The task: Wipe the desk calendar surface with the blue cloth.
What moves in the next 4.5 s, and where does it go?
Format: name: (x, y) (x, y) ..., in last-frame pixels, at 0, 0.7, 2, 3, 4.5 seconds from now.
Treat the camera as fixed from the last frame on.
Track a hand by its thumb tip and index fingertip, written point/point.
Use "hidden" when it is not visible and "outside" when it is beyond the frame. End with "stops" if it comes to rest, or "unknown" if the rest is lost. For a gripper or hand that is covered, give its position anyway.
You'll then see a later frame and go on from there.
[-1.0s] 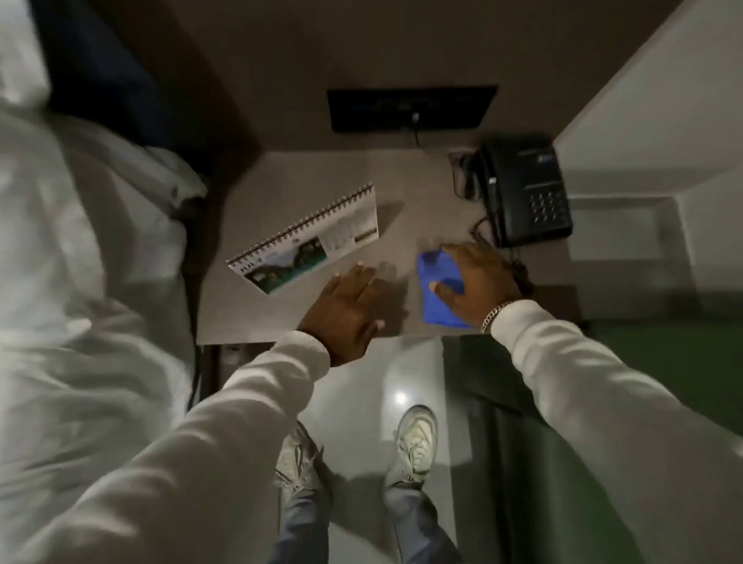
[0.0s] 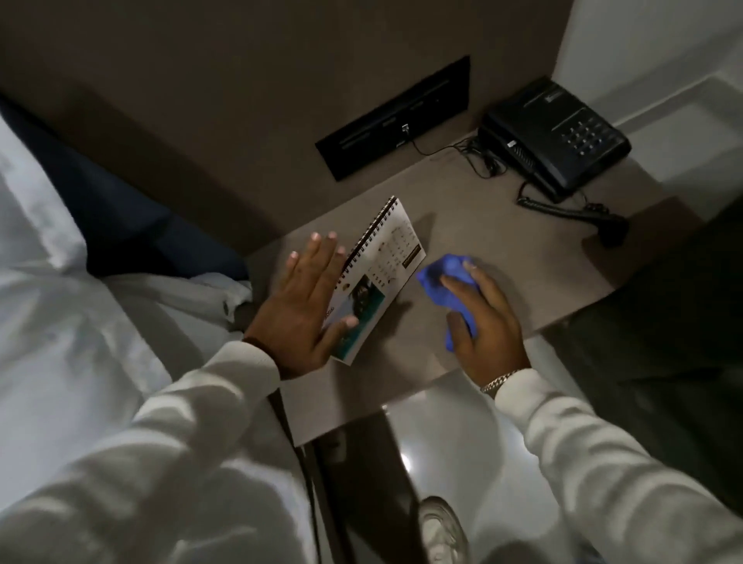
blue cloth: (450, 293) (365, 314) (389, 290) (396, 286) (372, 370)
spiral-bound desk calendar: (369, 279) (371, 290) (369, 300) (369, 299) (375, 289)
left hand: (354, 315)/(339, 247) (356, 339)/(349, 253) (355, 342)/(355, 256) (355, 343)/(357, 260) (348, 333)/(354, 257)
right hand: (454, 313)/(448, 278) (349, 334)/(352, 296) (381, 287)/(391, 255) (395, 283)/(408, 258) (380, 367)/(361, 336)

